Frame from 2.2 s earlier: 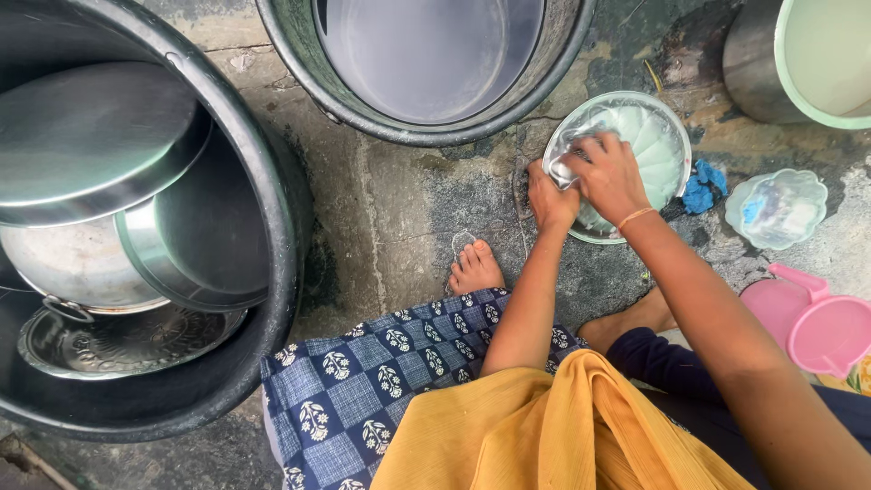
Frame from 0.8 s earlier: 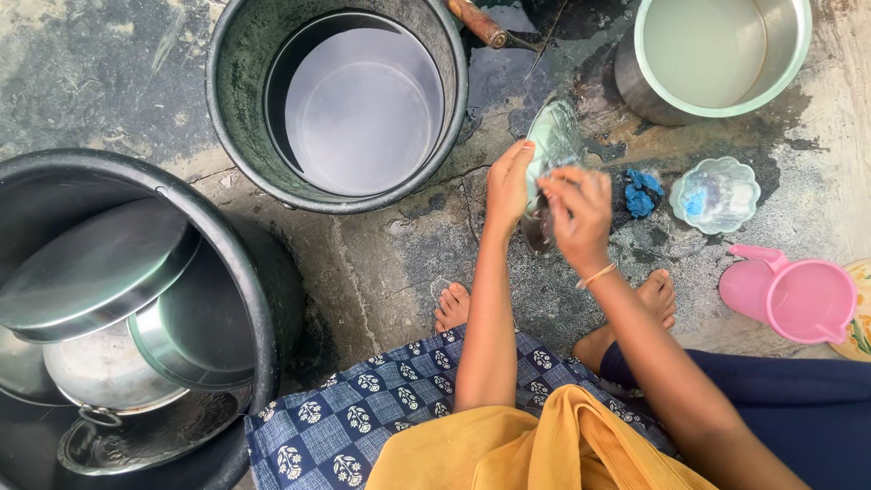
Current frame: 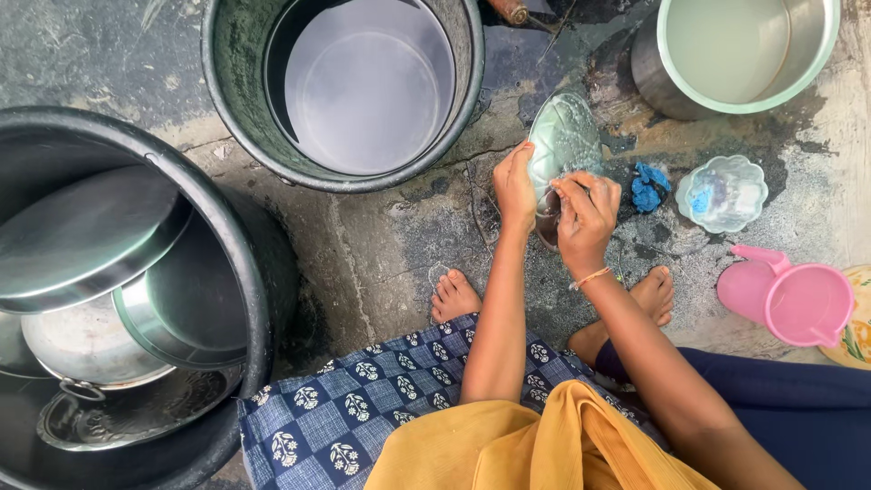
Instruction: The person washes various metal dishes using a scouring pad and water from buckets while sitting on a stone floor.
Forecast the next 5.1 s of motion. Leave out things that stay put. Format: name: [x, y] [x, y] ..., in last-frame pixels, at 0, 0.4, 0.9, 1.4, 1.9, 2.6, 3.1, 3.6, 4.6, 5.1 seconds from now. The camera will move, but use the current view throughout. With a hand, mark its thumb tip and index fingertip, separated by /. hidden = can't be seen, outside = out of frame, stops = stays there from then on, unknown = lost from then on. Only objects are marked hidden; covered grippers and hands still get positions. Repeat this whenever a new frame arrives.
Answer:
round fluted steel plate: [563, 170] [561, 172] [562, 167] [565, 164] [563, 171] [562, 168] [557, 177] [539, 181] [546, 183] [550, 184]
steel wool scouring pad: [562, 184] [557, 191] [559, 178] [559, 166] [562, 184] [557, 169] [543, 172] [551, 211] [545, 213] [579, 197]
left hand: [526, 150]/[532, 143] [526, 151]/[530, 140] [528, 149]/[533, 140] [534, 149]/[538, 138] [530, 148]/[536, 136] [533, 152]/[538, 141] [515, 155]/[527, 149] [501, 175]/[494, 171] [505, 181]/[498, 184] [531, 196]/[487, 189]
right hand: [562, 193]/[557, 180] [564, 199]/[557, 185] [555, 195]/[547, 183] [555, 191]/[543, 172] [563, 195]/[556, 183] [555, 183]/[544, 168] [540, 187]/[526, 175] [548, 224]/[538, 212] [537, 232]/[527, 218] [578, 209]/[569, 195]

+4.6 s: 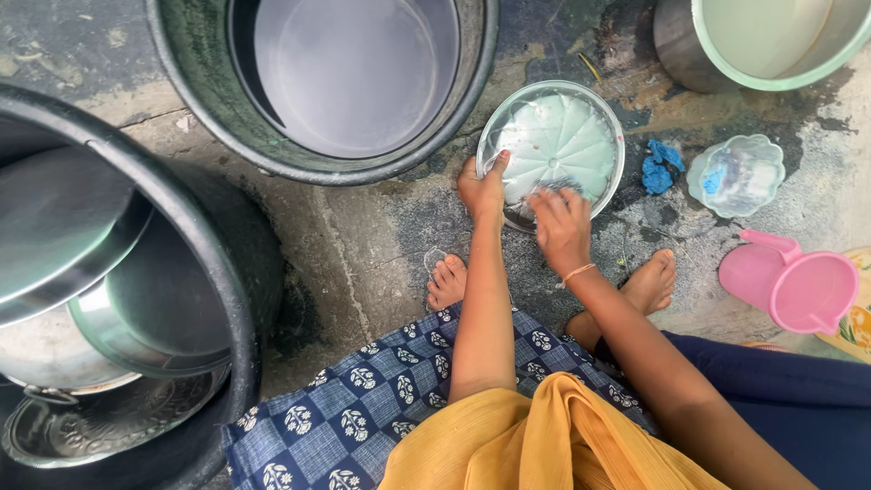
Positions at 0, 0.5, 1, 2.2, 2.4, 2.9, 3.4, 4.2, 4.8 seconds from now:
steel wool scouring pad: [551, 192] [588, 174] [593, 173] [591, 160] [593, 159] [599, 157] [612, 144] [572, 122] [561, 108]
left hand: [506, 153]/[497, 156] [534, 170]/[484, 160] [537, 171]/[485, 160] [535, 172]/[486, 162] [536, 170]/[487, 160] [535, 172]/[487, 161] stops
right hand: [540, 213]/[531, 198] [585, 187]/[577, 171] [588, 174]/[581, 163] [578, 167]/[574, 163] [584, 167]/[582, 165] [590, 162]/[582, 158] [601, 151]/[593, 147] [563, 138]/[552, 134] [552, 125]/[542, 123]

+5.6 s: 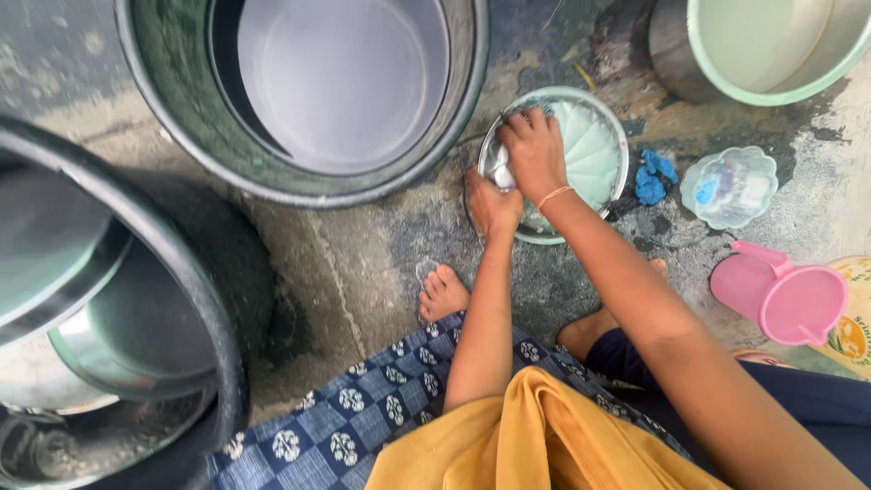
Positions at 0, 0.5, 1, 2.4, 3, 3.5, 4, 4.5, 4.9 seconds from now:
steel wool scouring pad: [527, 116] [627, 159] [542, 236] [593, 167] [598, 197] [599, 195] [601, 186] [595, 176] [583, 203]
left hand: [515, 181]/[477, 165] [531, 176]/[469, 170] [535, 177]/[475, 170] stops
right hand: [512, 146]/[503, 133] [601, 182]/[605, 150] [544, 258]/[527, 240] [573, 201]/[568, 175] [584, 231]/[572, 207] [583, 233]/[576, 212] [579, 218]/[574, 197] [573, 212]/[569, 190] [560, 227]/[557, 209]

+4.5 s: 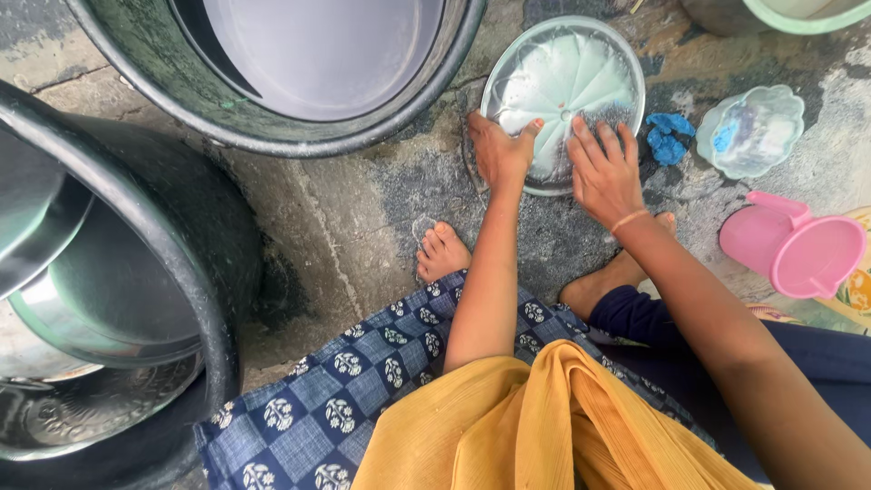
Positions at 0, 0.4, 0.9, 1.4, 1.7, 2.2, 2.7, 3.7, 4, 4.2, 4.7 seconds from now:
steel wool scouring pad: [603, 125] [588, 156] [594, 135] [595, 137] [586, 152] [588, 131] [587, 131] [596, 104] [518, 82] [550, 29] [569, 171]
right hand: [578, 166]/[574, 142] [564, 183]/[560, 164] [565, 165]/[563, 140] [561, 165]/[563, 140] [554, 182]/[556, 161] [555, 161]/[557, 139] [554, 154]/[562, 123] [565, 140]/[562, 128] [521, 110]/[507, 83] [536, 66]/[530, 42] [550, 187]/[566, 151]

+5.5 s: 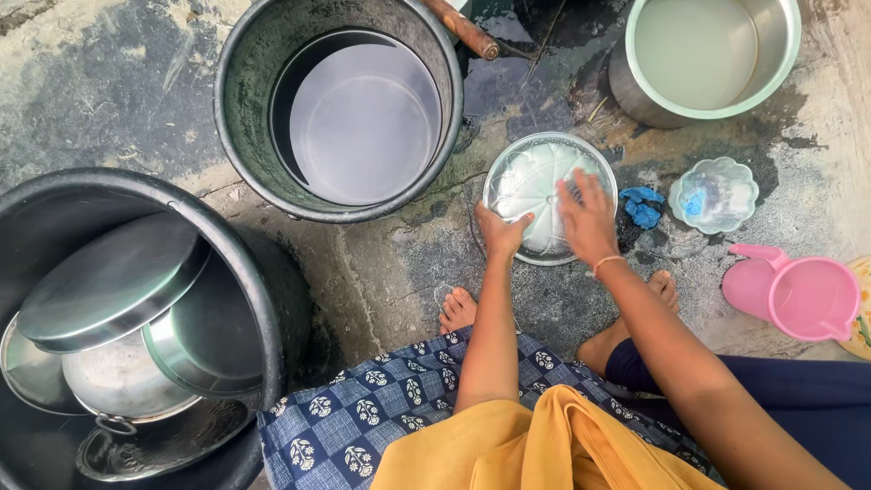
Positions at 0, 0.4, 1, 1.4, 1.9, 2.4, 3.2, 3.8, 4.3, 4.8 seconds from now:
round fluted steel plate: [550, 199] [550, 197] [547, 200] [547, 202] [548, 199] [554, 205] [562, 210] [556, 222] [555, 222] [547, 217]
steel wool scouring pad: [580, 188] [611, 149] [599, 161] [595, 164] [592, 164] [599, 164] [611, 214] [577, 235] [519, 200] [597, 192]
left hand: [533, 216]/[480, 200] [530, 215]/[478, 198] [529, 215]/[478, 201] [529, 216]/[481, 201] [531, 215]/[480, 202] [504, 203]/[502, 210] [503, 218]/[492, 188] [499, 207]/[489, 212] [493, 214]/[488, 220] [496, 213]/[484, 217]
right hand: [566, 207]/[565, 182] [587, 164]/[586, 146] [580, 168]/[581, 161] [582, 163]/[583, 161] [573, 175]/[578, 175] [586, 162]/[593, 150] [636, 209]/[617, 206] [541, 265]/[564, 220] [514, 233]/[498, 198] [586, 211]/[589, 177]

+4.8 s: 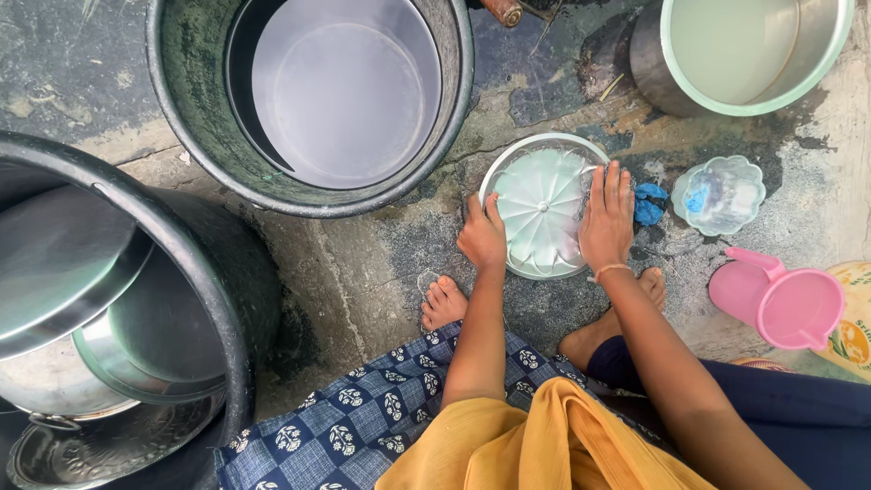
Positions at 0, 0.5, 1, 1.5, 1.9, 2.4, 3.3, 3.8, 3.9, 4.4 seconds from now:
round fluted steel plate: [547, 206] [558, 202] [550, 207] [560, 209] [564, 207] stops
steel wool scouring pad: [604, 184] [492, 172] [612, 172] [571, 164] [559, 168] [571, 167] [594, 170] [583, 212] [604, 180] [597, 177]
left hand: [492, 195]/[478, 197] [494, 197]/[481, 202] [498, 196]/[485, 197] [500, 199]/[486, 195] [501, 199]/[487, 193] [504, 200]/[487, 194] [506, 200]/[492, 196] [506, 198]/[492, 193] [507, 198]/[491, 191] [509, 198]/[499, 195]
right hand: [589, 203]/[599, 167] [501, 197]/[480, 173] [588, 176]/[609, 141] [546, 188]/[551, 156] [549, 185]/[554, 151] [550, 180]/[559, 149] [571, 193]/[576, 153] [574, 239]/[568, 201] [576, 205]/[585, 162] [568, 215]/[574, 171]

